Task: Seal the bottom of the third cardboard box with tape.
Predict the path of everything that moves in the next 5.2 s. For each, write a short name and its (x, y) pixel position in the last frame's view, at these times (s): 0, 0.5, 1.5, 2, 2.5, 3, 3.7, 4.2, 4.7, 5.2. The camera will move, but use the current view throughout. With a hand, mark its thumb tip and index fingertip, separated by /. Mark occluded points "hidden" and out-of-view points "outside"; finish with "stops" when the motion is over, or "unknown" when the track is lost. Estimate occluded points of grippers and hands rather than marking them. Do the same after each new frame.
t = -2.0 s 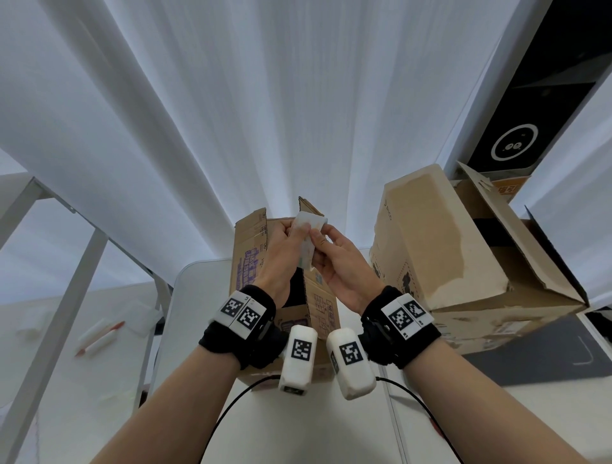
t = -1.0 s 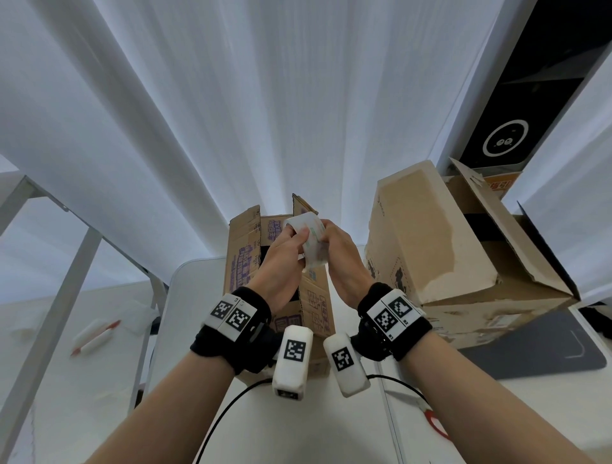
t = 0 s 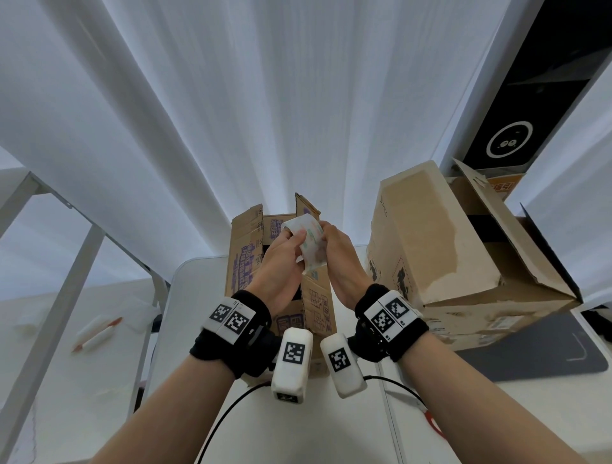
roll of clear packing tape: (308, 238) (304, 236) (301, 238) (302, 240) (304, 244) (304, 245) (304, 252) (305, 255) (305, 253) (307, 258)
left hand: (303, 231)/(314, 222) (301, 229)/(312, 220) (300, 230)/(311, 223) (301, 233)/(312, 224) (301, 236)/(315, 229) (311, 225)/(313, 213) (305, 237)/(302, 243) (305, 239)/(296, 242) (290, 226)/(286, 227) (292, 241)/(285, 230)
right hand: (324, 230)/(300, 226) (317, 232)/(299, 228) (308, 232)/(295, 229) (309, 239)/(295, 232) (309, 244)/(297, 236) (306, 254)/(302, 228) (305, 261)/(298, 242) (303, 254)/(295, 237) (300, 247)/(292, 243) (302, 252)/(294, 250)

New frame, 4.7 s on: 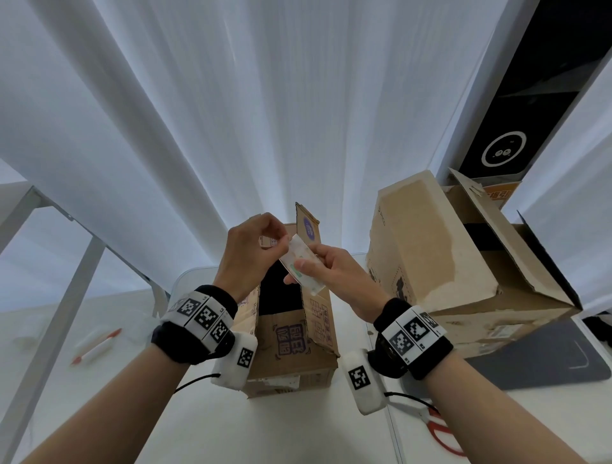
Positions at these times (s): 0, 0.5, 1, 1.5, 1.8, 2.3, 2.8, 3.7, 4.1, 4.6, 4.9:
roll of clear packing tape: (303, 264) (305, 269) (302, 268) (304, 263) (302, 261) (287, 246) (280, 239) (272, 246) (267, 250) (272, 245) (276, 245)
left hand: (288, 237)/(284, 238) (290, 252)/(284, 241) (286, 248)/(292, 244) (288, 247)/(289, 246) (287, 243)/(286, 245) (270, 211)/(266, 214) (253, 187)/(252, 191) (256, 206)/(247, 214) (259, 216)/(250, 221) (271, 207)/(268, 209) (273, 209)/(269, 211)
right hand: (298, 258)/(290, 254) (301, 263)/(292, 261) (291, 262)/(289, 264) (294, 257)/(291, 254) (290, 250)/(289, 254) (285, 246)/(279, 252) (273, 230)/(269, 244) (273, 250)/(271, 249) (272, 249)/(266, 259) (273, 247)/(270, 261) (266, 265)/(277, 258)

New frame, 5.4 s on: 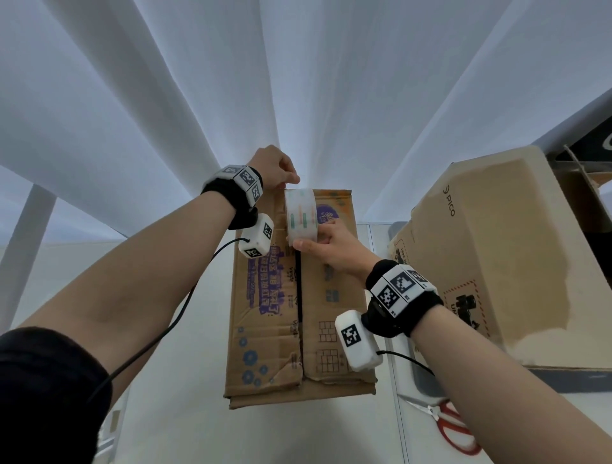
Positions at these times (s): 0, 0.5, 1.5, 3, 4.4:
roll of clear packing tape: (301, 216) (301, 212) (302, 215) (293, 246) (294, 247)
left hand: (298, 179)/(293, 179) (297, 185)/(290, 185) (301, 187)/(298, 184) (285, 227)/(304, 202) (287, 250)/(303, 218)
right hand: (296, 241)/(294, 237) (299, 234)/(293, 231) (303, 237)/(296, 230) (296, 265)/(289, 252) (298, 260)/(295, 247)

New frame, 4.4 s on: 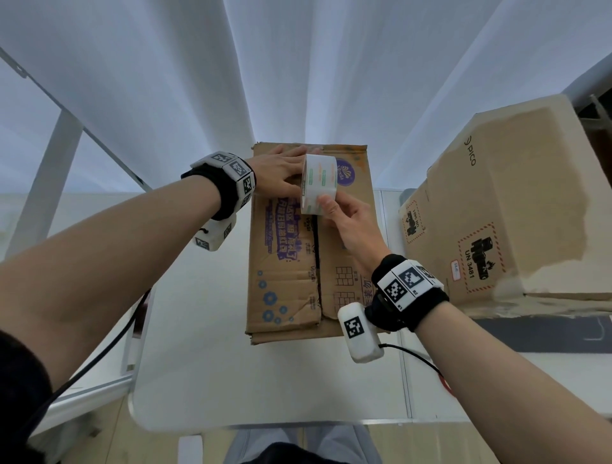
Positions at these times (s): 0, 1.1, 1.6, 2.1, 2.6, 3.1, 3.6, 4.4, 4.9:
roll of clear packing tape: (318, 185) (323, 205) (326, 199) (327, 199) (326, 200) (327, 215) (324, 211) (325, 211) (328, 226)
left hand: (309, 191)/(324, 166) (305, 193)/(320, 168) (315, 190)/(326, 164) (319, 198)/(325, 169) (320, 197)/(326, 171) (300, 193)/(325, 182) (304, 199)/(324, 181) (304, 196)/(324, 179) (309, 197)/(329, 181)
right hand: (323, 196)/(318, 187) (318, 229)/(319, 215) (325, 220)/(322, 208) (327, 216)/(323, 206) (326, 216)/(324, 204) (331, 225)/(324, 221) (322, 230)/(319, 217) (330, 231)/(324, 218) (333, 238)/(326, 227)

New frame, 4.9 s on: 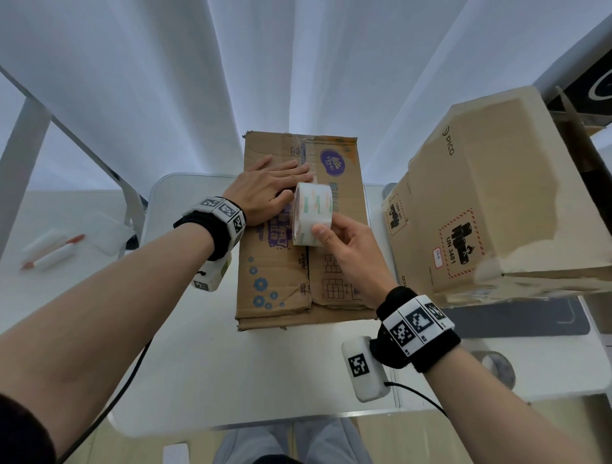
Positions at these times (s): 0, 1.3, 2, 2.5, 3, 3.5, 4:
roll of clear packing tape: (313, 214) (317, 213) (324, 200) (320, 212) (325, 218) (323, 202) (323, 204)
small cardboard box with purple print: (305, 228) (305, 228) (312, 222) (309, 223) (312, 224) (312, 214) (312, 215)
left hand: (292, 187)/(312, 172) (299, 203)/(311, 198) (313, 185)/(318, 173) (312, 189)/(316, 180) (314, 206)/(319, 168) (316, 188)/(315, 179) (315, 187)/(313, 186)
right hand: (318, 225)/(310, 215) (318, 237)/(313, 222) (328, 224)/(321, 212) (326, 233)/(319, 219) (322, 243)/(320, 229) (318, 227)/(318, 217) (319, 226)/(320, 214)

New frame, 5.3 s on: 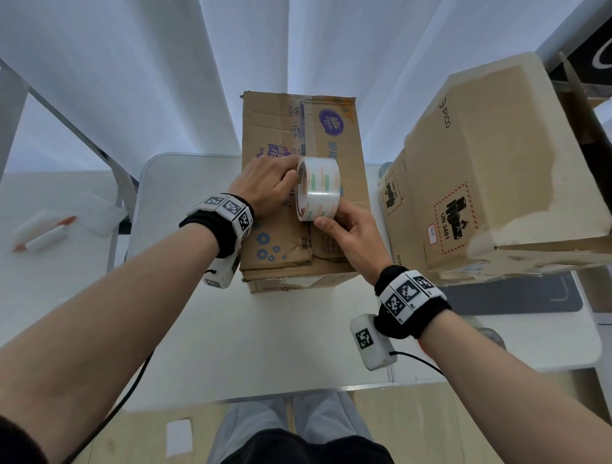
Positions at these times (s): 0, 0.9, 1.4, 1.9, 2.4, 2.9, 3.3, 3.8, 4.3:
roll of clear packing tape: (318, 189) (319, 191) (320, 200) (316, 204) (322, 196) (318, 192) (320, 208) (321, 212) (321, 202)
left hand: (294, 169)/(306, 169) (307, 171)/(310, 171) (315, 178)/(316, 173) (298, 226)/(315, 186) (307, 205)/(312, 172) (302, 184)/(308, 169) (308, 188)/(311, 170) (309, 226)/(314, 180) (301, 263)/(304, 177)
right hand: (317, 217)/(316, 200) (313, 221)/(313, 208) (317, 229)/(318, 210) (308, 237)/(311, 219) (308, 228)/(312, 214) (307, 220)/(312, 204) (309, 232)/(315, 212) (309, 247)/(314, 228) (304, 233)/(311, 218)

